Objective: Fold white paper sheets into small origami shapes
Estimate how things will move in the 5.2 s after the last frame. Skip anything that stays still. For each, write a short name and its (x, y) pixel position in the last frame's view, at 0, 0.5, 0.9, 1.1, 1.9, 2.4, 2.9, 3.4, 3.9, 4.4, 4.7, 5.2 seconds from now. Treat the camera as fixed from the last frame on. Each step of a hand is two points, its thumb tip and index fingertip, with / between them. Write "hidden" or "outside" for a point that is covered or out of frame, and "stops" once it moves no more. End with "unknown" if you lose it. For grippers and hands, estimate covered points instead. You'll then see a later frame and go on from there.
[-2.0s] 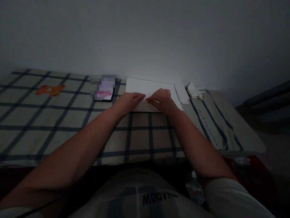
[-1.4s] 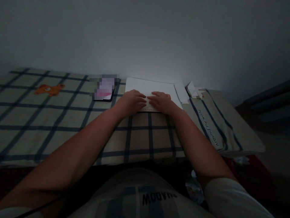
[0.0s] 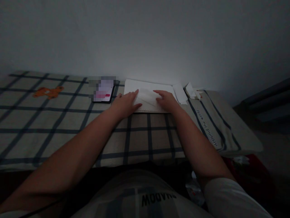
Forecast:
white folded origami paper: (148, 99) (151, 82) (142, 86) (141, 89) (134, 90) (133, 90) (138, 90) (136, 89) (139, 92) (138, 91) (136, 89) (136, 89)
left hand: (141, 105)/(138, 91) (146, 95)/(144, 89) (140, 91)/(142, 92) (142, 91)/(141, 94) (136, 90)/(134, 92) (137, 89)/(136, 89) (140, 92)/(138, 94) (137, 88)/(137, 91) (139, 90)/(137, 94) (137, 89)/(136, 94) (135, 88)/(134, 93) (135, 87)/(133, 94)
right hand: (158, 99)/(153, 91) (157, 88)/(156, 84) (145, 93)/(146, 96) (143, 95)/(146, 100) (143, 105)/(142, 97) (146, 102)/(139, 96) (147, 95)/(144, 93) (145, 96)/(144, 98) (147, 93)/(146, 93) (145, 96)/(144, 97) (146, 98)/(144, 99) (146, 97)/(143, 91)

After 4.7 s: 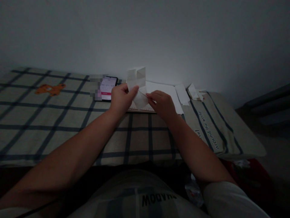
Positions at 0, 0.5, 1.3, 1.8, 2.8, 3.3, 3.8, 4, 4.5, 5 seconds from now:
white folded origami paper: (138, 88) (139, 88) (143, 92) (144, 92) (147, 105) (147, 104) (147, 105) (147, 106) (148, 106) (145, 103)
left hand: (138, 87)/(136, 92) (137, 86)/(135, 93) (142, 91)/(140, 94) (144, 93)/(143, 94) (143, 96)/(148, 87) (145, 99)/(144, 99) (146, 98)/(145, 100) (145, 98)/(144, 100) (146, 100)/(145, 102) (143, 96)/(142, 98)
right hand: (148, 97)/(146, 99) (148, 97)/(145, 91) (148, 93)/(149, 94) (151, 93)/(153, 95) (150, 96)/(149, 99) (148, 97)/(148, 94) (149, 96)/(149, 96) (149, 97)/(149, 96) (150, 99)/(148, 97) (155, 85)/(149, 92)

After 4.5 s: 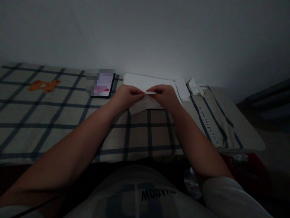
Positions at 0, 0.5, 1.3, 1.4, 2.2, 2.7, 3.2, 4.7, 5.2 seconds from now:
white folded origami paper: (146, 102) (143, 99) (142, 101) (142, 101) (140, 104) (139, 104) (139, 103) (141, 102) (142, 102)
left hand: (144, 96)/(143, 97) (141, 92)/(140, 94) (142, 95)/(141, 97) (142, 95)/(141, 97) (145, 92)/(144, 92) (144, 91)/(143, 92) (143, 89)/(143, 91) (143, 90)/(142, 94) (147, 96)/(143, 100)
right hand: (149, 95)/(146, 93) (153, 79)/(148, 87) (145, 92)/(145, 95) (145, 92)/(146, 94) (143, 94)/(143, 95) (143, 94)/(143, 95) (143, 93)/(144, 95) (144, 93)/(145, 95) (146, 91)/(147, 92)

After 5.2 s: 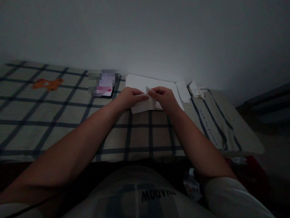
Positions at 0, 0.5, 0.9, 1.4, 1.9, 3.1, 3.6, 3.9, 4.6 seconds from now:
white folded origami paper: (144, 103) (143, 104) (142, 104) (142, 104) (143, 108) (142, 104) (141, 104) (141, 103) (141, 97)
left hand: (149, 97)/(145, 101) (148, 98)/(144, 100) (147, 98)/(144, 99) (147, 99)/(145, 101) (148, 102)/(146, 103) (146, 99)/(144, 100) (145, 98)/(143, 100) (145, 97)/(143, 99) (141, 86)/(139, 90)

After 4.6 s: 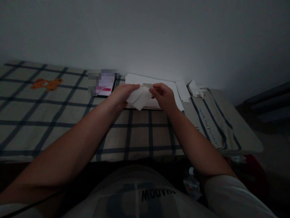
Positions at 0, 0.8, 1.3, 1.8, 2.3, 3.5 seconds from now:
white folded origami paper: (141, 97) (149, 100) (149, 97) (148, 96) (147, 97) (141, 99)
left hand: (141, 85)/(139, 89) (144, 93)/(142, 96) (144, 85)/(146, 96) (148, 91)/(147, 91) (144, 96)/(143, 87) (139, 95)/(143, 83)
right hand: (149, 89)/(149, 88) (150, 89)/(151, 92) (153, 87)/(153, 91) (154, 87)/(154, 90) (152, 90)/(150, 78) (155, 93)/(151, 93)

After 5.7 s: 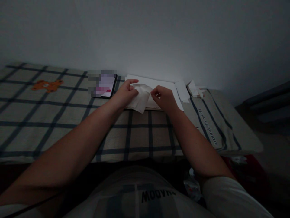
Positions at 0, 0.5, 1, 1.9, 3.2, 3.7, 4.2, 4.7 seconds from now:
white folded origami paper: (140, 98) (141, 96) (142, 97) (140, 110) stops
right hand: (153, 95)/(152, 96) (151, 92)/(152, 88) (152, 89)/(153, 91) (146, 99)/(149, 101) (144, 97)/(152, 102) (147, 94)/(148, 96) (147, 95)/(148, 97) (148, 94)/(147, 94)

